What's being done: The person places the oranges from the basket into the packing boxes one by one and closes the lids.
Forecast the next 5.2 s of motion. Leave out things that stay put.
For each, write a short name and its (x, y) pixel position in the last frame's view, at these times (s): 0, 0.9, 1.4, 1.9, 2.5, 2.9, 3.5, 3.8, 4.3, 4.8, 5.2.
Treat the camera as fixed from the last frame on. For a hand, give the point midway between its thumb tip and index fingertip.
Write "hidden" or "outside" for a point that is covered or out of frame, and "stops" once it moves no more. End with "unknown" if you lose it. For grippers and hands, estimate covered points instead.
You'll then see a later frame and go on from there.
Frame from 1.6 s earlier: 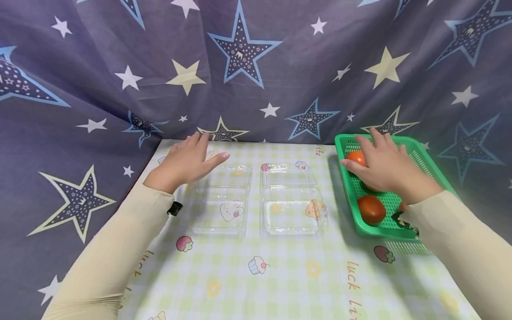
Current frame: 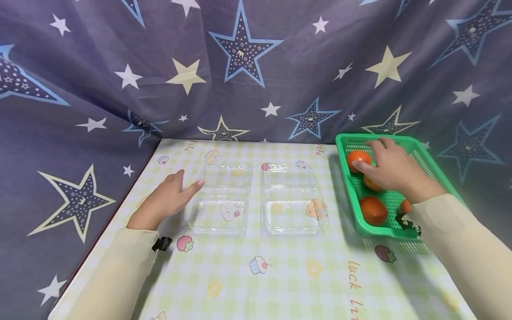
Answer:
orange: (374, 182) (374, 182) (374, 182) (374, 182) (374, 177) (374, 177) (373, 177) (372, 177) (372, 176) (373, 174) (376, 170)
left hand: (186, 175) (186, 194) (187, 204) (190, 202) (189, 203) (188, 206) stops
right hand: (351, 151) (359, 152) (361, 154) (362, 160) (362, 173) (362, 176) (362, 177) (361, 178) (362, 174) (363, 170) (365, 166)

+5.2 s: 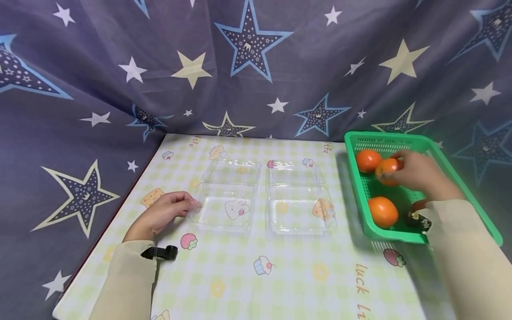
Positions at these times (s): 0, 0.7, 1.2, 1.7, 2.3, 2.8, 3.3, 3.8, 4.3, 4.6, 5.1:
orange: (389, 172) (389, 158) (375, 151) (357, 152) (334, 157) (310, 163) (290, 170) (274, 175) (264, 179) (258, 182) (252, 184)
right hand: (375, 166) (373, 153) (360, 146) (344, 149) (321, 155) (298, 162) (278, 169) (263, 174) (253, 178) (248, 180) (241, 182)

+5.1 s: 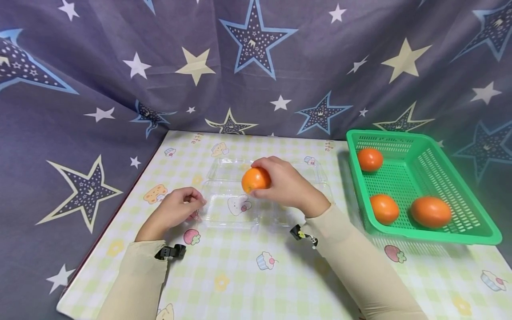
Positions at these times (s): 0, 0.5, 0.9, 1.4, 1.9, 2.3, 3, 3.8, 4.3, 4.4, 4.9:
orange: (256, 181) (247, 187) (244, 186) (237, 187) (227, 191) (222, 195) (217, 199) stops
right hand: (245, 180) (234, 186) (231, 186) (227, 187) (221, 191) (216, 194) (211, 198) stops

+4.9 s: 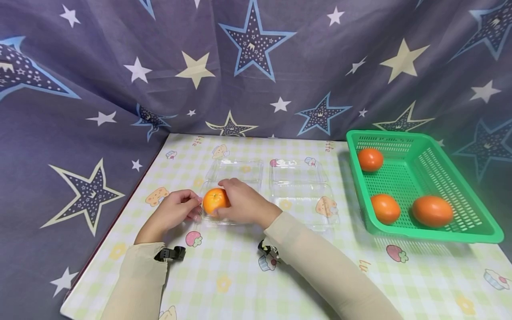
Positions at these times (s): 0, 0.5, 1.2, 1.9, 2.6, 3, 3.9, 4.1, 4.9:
right hand: (211, 197) (215, 193) (225, 179) (236, 172) (254, 166) (264, 164) (291, 150) (296, 146) (319, 138)

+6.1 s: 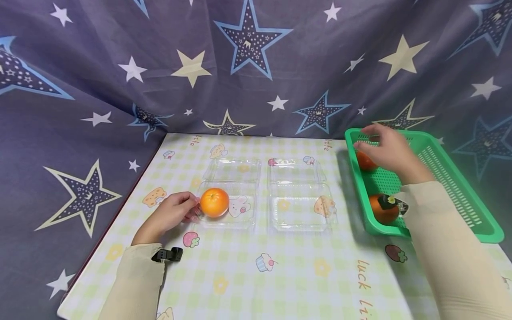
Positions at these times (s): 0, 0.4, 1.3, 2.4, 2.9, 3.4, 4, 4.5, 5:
orange: (367, 160) (367, 160) (367, 159) (370, 160) (373, 160) (376, 167) (377, 170) (380, 165) (382, 162)
right hand: (348, 137) (350, 141) (353, 150) (360, 156) (364, 164) (358, 166) (357, 168) (360, 164) (360, 160)

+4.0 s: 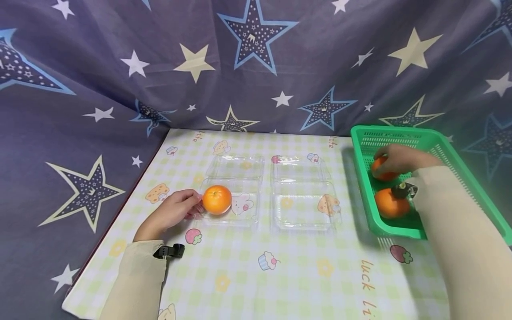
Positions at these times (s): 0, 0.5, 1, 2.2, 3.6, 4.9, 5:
orange: (385, 169) (388, 164) (389, 161) (393, 150) (372, 145) (338, 148) (336, 148)
right hand: (363, 167) (367, 162) (367, 159) (374, 147) (353, 144) (322, 149) (320, 149)

